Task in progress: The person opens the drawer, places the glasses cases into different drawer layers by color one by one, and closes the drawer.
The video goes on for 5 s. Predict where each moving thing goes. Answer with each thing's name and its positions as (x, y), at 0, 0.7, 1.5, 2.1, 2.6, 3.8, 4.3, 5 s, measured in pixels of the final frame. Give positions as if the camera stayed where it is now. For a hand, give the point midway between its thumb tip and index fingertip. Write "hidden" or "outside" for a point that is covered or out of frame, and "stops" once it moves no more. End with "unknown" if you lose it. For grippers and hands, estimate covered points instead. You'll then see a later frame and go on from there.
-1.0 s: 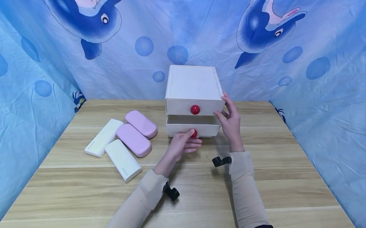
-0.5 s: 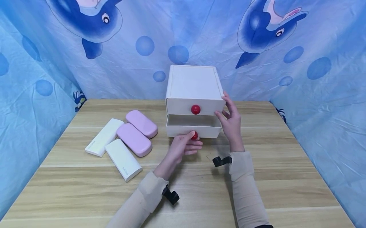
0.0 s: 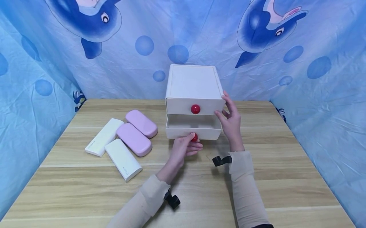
white drawer with red knob: (193, 130) (194, 132) (194, 134) (194, 135) (194, 136) stops
left hand: (194, 138) (194, 142) (194, 146) (195, 147) (195, 148) (195, 152) stops

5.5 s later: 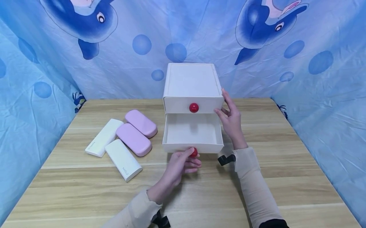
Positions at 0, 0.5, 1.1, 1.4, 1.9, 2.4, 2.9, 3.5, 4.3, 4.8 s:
left hand: (194, 154) (194, 155) (194, 157) (194, 157) (189, 155) (179, 156) (164, 156) (142, 147) (102, 136) (92, 135)

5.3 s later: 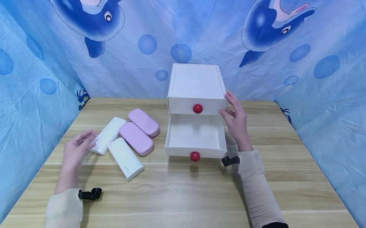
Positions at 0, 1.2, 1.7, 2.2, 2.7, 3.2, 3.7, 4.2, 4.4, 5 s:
left hand: (88, 134) (92, 141) (94, 143) (97, 144) (95, 142) (94, 142) (94, 142) (94, 142) (94, 142) (90, 141)

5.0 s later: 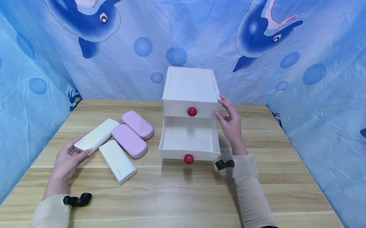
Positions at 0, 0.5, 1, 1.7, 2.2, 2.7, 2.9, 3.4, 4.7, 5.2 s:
long white power bank: (97, 136) (95, 136) (94, 136) (97, 131) (100, 133) (109, 134) (113, 134) (124, 135) (156, 136) (163, 135)
left hand: (82, 143) (79, 142) (77, 141) (77, 137) (77, 143) (85, 145) (88, 145) (99, 144) (135, 141) (144, 139)

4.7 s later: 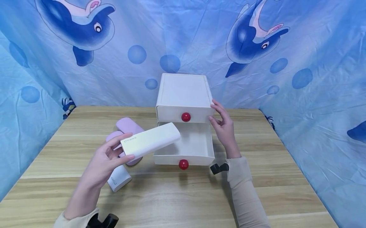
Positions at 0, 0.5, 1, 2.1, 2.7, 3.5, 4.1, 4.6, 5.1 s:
long white power bank: (150, 141) (157, 140) (160, 138) (176, 134) (182, 132) (185, 131) stops
left hand: (129, 147) (138, 145) (142, 141) (162, 135) (170, 134) (173, 133) (171, 133) stops

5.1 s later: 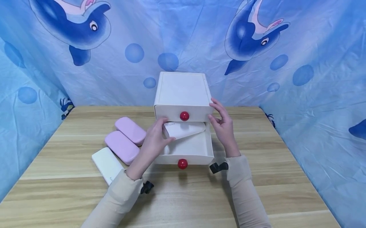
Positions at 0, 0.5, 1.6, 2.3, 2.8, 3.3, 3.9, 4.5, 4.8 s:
left hand: (167, 130) (166, 130) (166, 130) (170, 129) (171, 129) (168, 129) (162, 128) (154, 130) (145, 129)

